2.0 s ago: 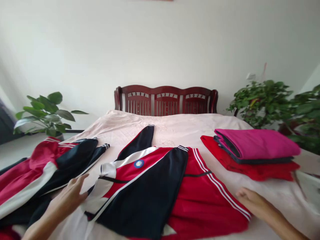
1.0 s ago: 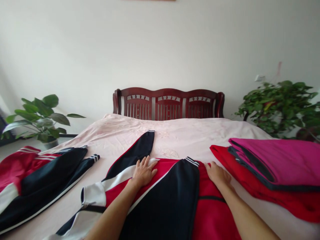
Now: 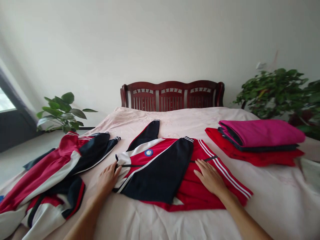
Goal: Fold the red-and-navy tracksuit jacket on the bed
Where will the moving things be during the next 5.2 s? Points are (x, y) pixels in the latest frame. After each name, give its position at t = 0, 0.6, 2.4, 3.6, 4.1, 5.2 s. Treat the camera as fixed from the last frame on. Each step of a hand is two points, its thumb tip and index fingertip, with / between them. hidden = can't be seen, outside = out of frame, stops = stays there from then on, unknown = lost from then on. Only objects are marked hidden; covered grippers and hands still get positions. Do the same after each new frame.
red-and-navy tracksuit jacket with blue badge: (170, 170) (170, 168) (169, 180) (169, 178) (170, 177) (168, 174)
right hand: (196, 170)/(195, 161) (196, 182)/(192, 183) (194, 197)/(199, 211) (175, 176)/(170, 172) (214, 203)/(208, 198) (200, 159)/(198, 152)

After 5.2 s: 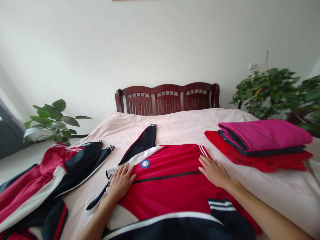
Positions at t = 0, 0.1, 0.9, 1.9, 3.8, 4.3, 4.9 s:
red-and-navy tracksuit jacket with blue badge: (169, 187) (169, 187) (169, 187) (169, 187) (162, 176) (163, 177) (168, 178)
left hand: (134, 174)/(133, 165) (134, 175)/(134, 166) (134, 175)/(134, 165) (135, 171)/(136, 162) (117, 182)/(115, 186) (108, 191)/(108, 192) (128, 179)/(130, 171)
right hand: (201, 167)/(199, 158) (199, 165)/(197, 159) (189, 149)/(189, 144) (190, 154)/(189, 148) (224, 176)/(218, 174) (200, 172)/(197, 164) (195, 183)/(190, 172)

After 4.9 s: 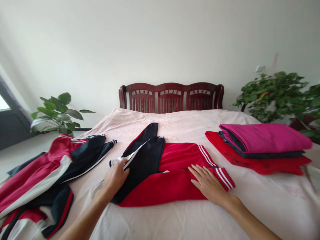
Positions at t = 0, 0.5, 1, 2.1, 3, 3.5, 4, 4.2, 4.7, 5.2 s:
left hand: (130, 170)/(132, 164) (138, 203)/(148, 199) (117, 189)/(126, 184) (115, 188)/(118, 184) (111, 200)/(117, 189) (112, 197)/(116, 194) (113, 191)/(119, 185) (115, 200)/(119, 190) (114, 202)/(115, 193) (115, 195)/(117, 196)
right hand: (193, 179)/(189, 168) (160, 154)/(162, 146) (182, 146)/(179, 145) unknown

